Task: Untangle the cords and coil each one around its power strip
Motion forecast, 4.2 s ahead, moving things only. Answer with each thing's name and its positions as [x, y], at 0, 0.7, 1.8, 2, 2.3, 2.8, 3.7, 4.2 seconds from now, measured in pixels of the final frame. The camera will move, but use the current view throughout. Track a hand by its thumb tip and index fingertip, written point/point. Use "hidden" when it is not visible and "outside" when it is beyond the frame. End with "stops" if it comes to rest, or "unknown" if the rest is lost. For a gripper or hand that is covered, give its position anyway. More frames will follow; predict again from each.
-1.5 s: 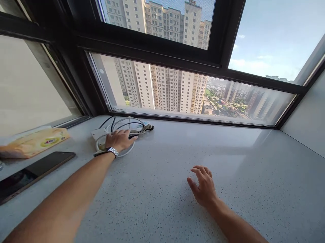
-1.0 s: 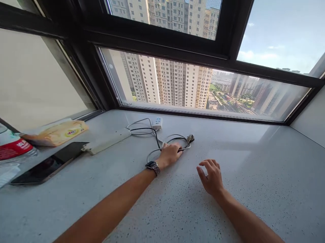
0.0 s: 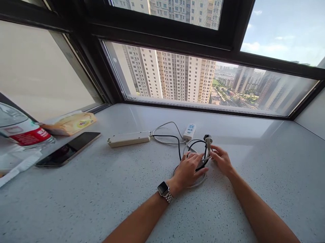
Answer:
left hand: [207, 168]/[205, 156] [199, 156]/[202, 160] [195, 155]/[194, 156] [187, 156]/[185, 160] [186, 149]/[181, 142] [181, 144]/[183, 143] [191, 156]/[189, 152] [188, 153]/[187, 148]
right hand: [210, 152]/[208, 147] [207, 155]/[208, 152] [207, 159]/[201, 154] [214, 153]/[211, 146] [217, 152]/[216, 147] [211, 132]/[212, 125] [213, 150]/[207, 149] [226, 145]/[218, 144]

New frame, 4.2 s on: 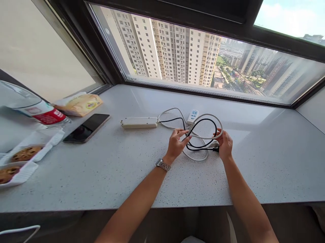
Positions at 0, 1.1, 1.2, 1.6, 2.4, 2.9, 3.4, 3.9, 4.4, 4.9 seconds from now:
long cream power strip with black cord: [140, 123] [141, 123] [133, 120] [139, 123] [140, 122] [139, 122] [139, 122] [138, 123] [142, 121] [156, 113]
left hand: [190, 136]/[189, 132] [203, 115]/[205, 117] [199, 119]/[198, 118] [222, 106]/[203, 112] [200, 142]/[196, 145] [202, 131]/[200, 135] [185, 114]/[178, 122] [160, 114]/[149, 105] [156, 125]/[151, 110] [167, 117]/[165, 101]
right hand: [225, 131]/[217, 130] [227, 130]/[226, 125] [229, 130]/[227, 124] [221, 132]/[212, 136] [211, 133]/[210, 137] [224, 133]/[218, 139] [227, 134]/[224, 136] [219, 133]/[216, 136] [217, 133]/[214, 137] [217, 134]/[214, 134]

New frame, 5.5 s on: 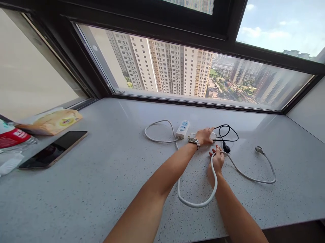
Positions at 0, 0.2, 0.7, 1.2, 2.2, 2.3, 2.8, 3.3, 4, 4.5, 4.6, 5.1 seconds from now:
white power strip with blue sockets and white cord: [182, 129] [181, 128] [169, 134] [188, 156] [186, 155] [187, 154] [187, 155] [187, 155] [186, 150] [183, 146] [182, 144] [181, 143]
long cream power strip with black cord: [203, 137] [200, 133] [200, 133] [200, 134] [94, 114] [94, 114] [92, 114] [89, 116] stops
left hand: [212, 143]/[215, 128] [204, 136]/[202, 124] [176, 139]/[175, 129] [204, 142]/[207, 128] unknown
right hand: [218, 147]/[216, 147] [217, 147]/[216, 146] [219, 146]/[218, 146] [220, 147]/[217, 147] [212, 148]/[208, 150] [212, 148]/[208, 150] [211, 148]/[207, 151] [216, 143]/[213, 149] [209, 152]/[206, 154] [214, 163]/[210, 163] [222, 153]/[219, 153] [213, 154]/[213, 160]

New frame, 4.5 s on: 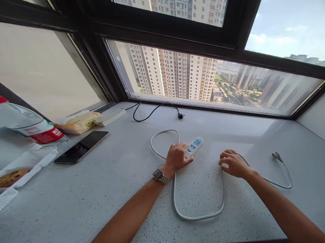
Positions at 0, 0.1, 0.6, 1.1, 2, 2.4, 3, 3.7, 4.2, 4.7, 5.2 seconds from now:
white power strip with blue sockets and white cord: [192, 148] [191, 146] [190, 145] [190, 143] [207, 170] [240, 175] [245, 171] [266, 167] [298, 159] stops
left hand: [193, 155]/[189, 149] [191, 154]/[188, 147] [189, 152]/[186, 145] [189, 151]/[186, 143] [200, 180]/[204, 166] [236, 192]/[236, 173] [172, 155]/[169, 156] [182, 140]/[181, 142] [200, 159]/[191, 167] [172, 138]/[171, 146] [188, 158]/[182, 161]
right hand: [223, 166]/[219, 166] [231, 156]/[227, 156] [222, 157]/[222, 163] [216, 166]/[217, 169] [246, 152]/[253, 154] [240, 129]/[239, 130] [209, 206]/[201, 197] [256, 167]/[256, 168] [211, 161]/[213, 154] [196, 179]/[199, 183] [198, 191]/[209, 190]

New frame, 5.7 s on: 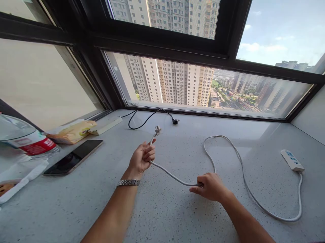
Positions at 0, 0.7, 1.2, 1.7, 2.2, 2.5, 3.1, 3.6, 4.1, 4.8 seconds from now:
white power strip with blue sockets and white cord: [292, 161] [293, 161] [292, 161] [293, 162] [292, 162] [293, 163] [293, 163] [283, 164] [274, 170] [252, 187]
left hand: [149, 145]/[153, 142] [101, 148]/[107, 151] [178, 149]/[178, 161] [183, 158]/[184, 169] [161, 142]/[159, 158] [119, 139]/[123, 153] [185, 158]/[189, 168] [122, 135]/[132, 150] [186, 155]/[183, 165] [151, 139]/[150, 151]
right hand: [192, 190]/[203, 191] [209, 160]/[214, 165] [212, 158]/[212, 166] [183, 182]/[191, 184] [200, 165]/[203, 167] [219, 161]/[224, 169] [190, 180]/[190, 184] [207, 178]/[212, 179] [221, 155]/[219, 157] [198, 174]/[200, 177]

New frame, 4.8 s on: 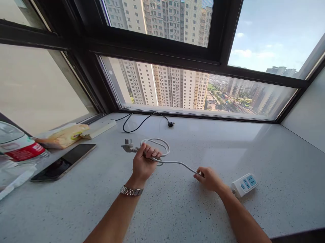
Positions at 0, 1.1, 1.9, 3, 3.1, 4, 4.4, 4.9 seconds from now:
white power strip with blue sockets and white cord: [244, 185] [235, 181] [233, 171] [188, 192] [187, 195] [197, 168] [202, 171] [249, 160]
left hand: [145, 142]/[145, 154] [188, 165]/[178, 175] [175, 160]/[170, 173] [167, 161]/[161, 162] [166, 160]/[158, 155] [170, 161]/[169, 150] [168, 157]/[167, 150] [168, 156]/[168, 151]
right hand: [193, 176]/[195, 178] [209, 167]/[204, 169] [209, 143]/[209, 149] [184, 203]/[188, 179] [187, 209]/[189, 184] [185, 180]/[185, 159] [174, 182]/[177, 175] [230, 158]/[229, 155]

